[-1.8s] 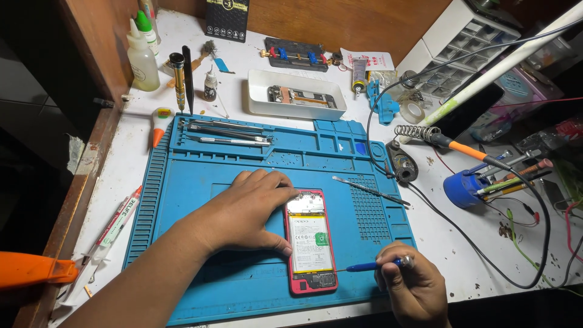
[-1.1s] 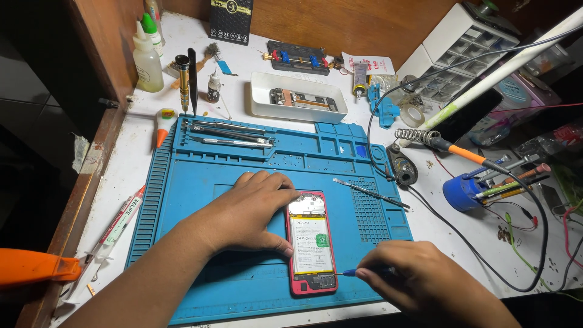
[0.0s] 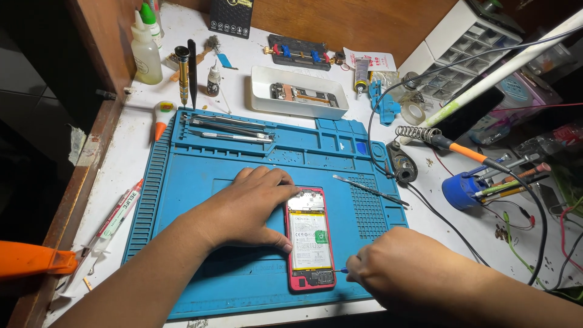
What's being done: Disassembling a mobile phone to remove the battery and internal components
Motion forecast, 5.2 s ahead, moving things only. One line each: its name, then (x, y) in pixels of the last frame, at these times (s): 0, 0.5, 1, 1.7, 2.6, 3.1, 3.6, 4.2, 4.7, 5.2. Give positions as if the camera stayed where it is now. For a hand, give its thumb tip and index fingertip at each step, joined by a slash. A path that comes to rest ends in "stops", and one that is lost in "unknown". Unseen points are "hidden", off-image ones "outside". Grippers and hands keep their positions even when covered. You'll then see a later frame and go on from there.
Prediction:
blue precision screwdriver: (344, 271) (339, 270) (342, 268) hidden (338, 270) (331, 271) hidden hidden (330, 268) (337, 267)
right hand: (356, 281)/(371, 277) (356, 280)/(355, 272) (347, 275)/(372, 279) (356, 281)/(338, 261) (345, 279)/(339, 275) (349, 280)/(360, 286) (342, 271)/(333, 262) (340, 266)/(342, 265) (339, 271)/(350, 269) (338, 272)/(343, 271)

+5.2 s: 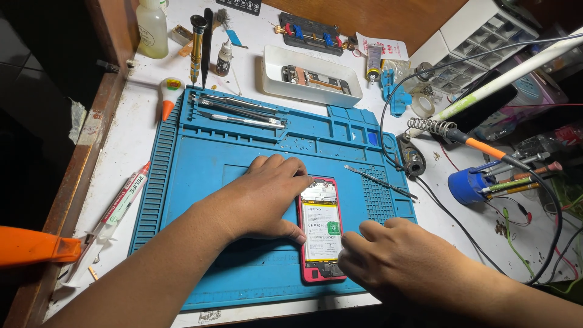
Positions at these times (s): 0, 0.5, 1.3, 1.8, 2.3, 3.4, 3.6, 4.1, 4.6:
blue precision screwdriver: (352, 260) (360, 259) (352, 259) (346, 259) (344, 244) (388, 209) (393, 209) (395, 212) (402, 219)
left hand: (302, 247)/(315, 182) (303, 248)/(314, 180) (302, 247)/(313, 181) (302, 248)/(315, 181) (308, 255)/(330, 183) (326, 173)/(323, 172) (335, 148)/(332, 147) (334, 127)/(341, 124) (295, 186)/(289, 189)
right hand: (353, 265)/(358, 264) (364, 269)/(350, 263) (355, 264)/(359, 257) (349, 263)/(367, 258) (353, 253)/(367, 246) (393, 216)/(387, 207) (396, 218)/(391, 206) (400, 220)/(395, 207) (399, 224)/(396, 212)

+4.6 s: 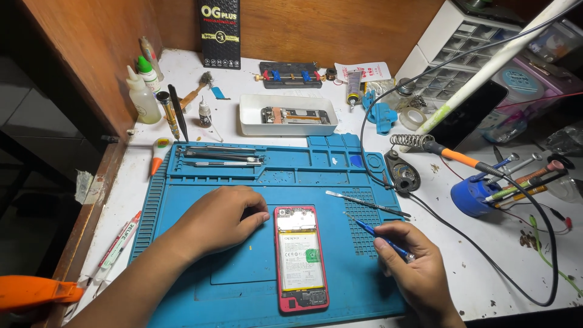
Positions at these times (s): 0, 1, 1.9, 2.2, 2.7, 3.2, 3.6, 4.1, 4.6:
blue precision screwdriver: (381, 239) (315, 280) hidden hidden hidden hidden (307, 266) hidden hidden
left hand: (266, 216)/(264, 219) (272, 226)/(265, 224) (273, 230)/(268, 224) (274, 231)/(269, 223) (273, 230)/(268, 220) (288, 283)/(288, 273) (303, 281)/(303, 271) (291, 289)/(311, 279) (293, 297)/(300, 269)
right hand: (378, 244)/(374, 232) (305, 286)/(310, 280) (318, 292)/(323, 287) (311, 306)/(323, 301) (302, 305)/(313, 294) (270, 305)/(262, 284) (294, 276)/(317, 264) (313, 296)/(296, 294) (304, 281)/(292, 276)

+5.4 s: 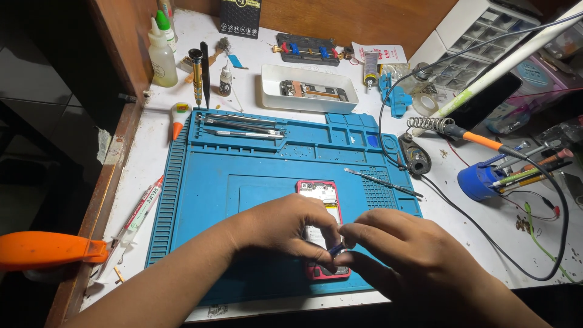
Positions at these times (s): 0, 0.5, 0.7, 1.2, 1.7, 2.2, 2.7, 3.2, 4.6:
blue precision screwdriver: (336, 249) (336, 251) (334, 257) (342, 248) (339, 253) (358, 257) (356, 258) (356, 261) hidden
left hand: (329, 265)/(337, 248) (331, 273)/(339, 255) (331, 267)/(337, 260) (327, 266)/(334, 250) (330, 268)/(339, 259) (331, 239)/(330, 226) (327, 219)/(323, 218) (328, 221)/(325, 220) (341, 269)/(335, 271)
right hand: (341, 258)/(344, 235) (354, 252)/(339, 233) (348, 273)/(334, 233) (346, 254)/(340, 229) (347, 256)/(333, 241) (362, 257)/(364, 241) (357, 260)/(360, 248) (350, 277)/(371, 247) (347, 269)/(332, 251)

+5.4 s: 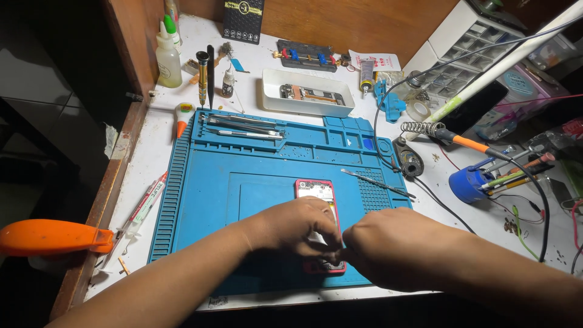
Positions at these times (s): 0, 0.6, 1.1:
left hand: (333, 258)/(339, 247) (306, 240)/(306, 195) (304, 240)/(308, 193)
right hand: (343, 256)/(373, 261) (357, 265)/(365, 262) (336, 262)/(352, 253)

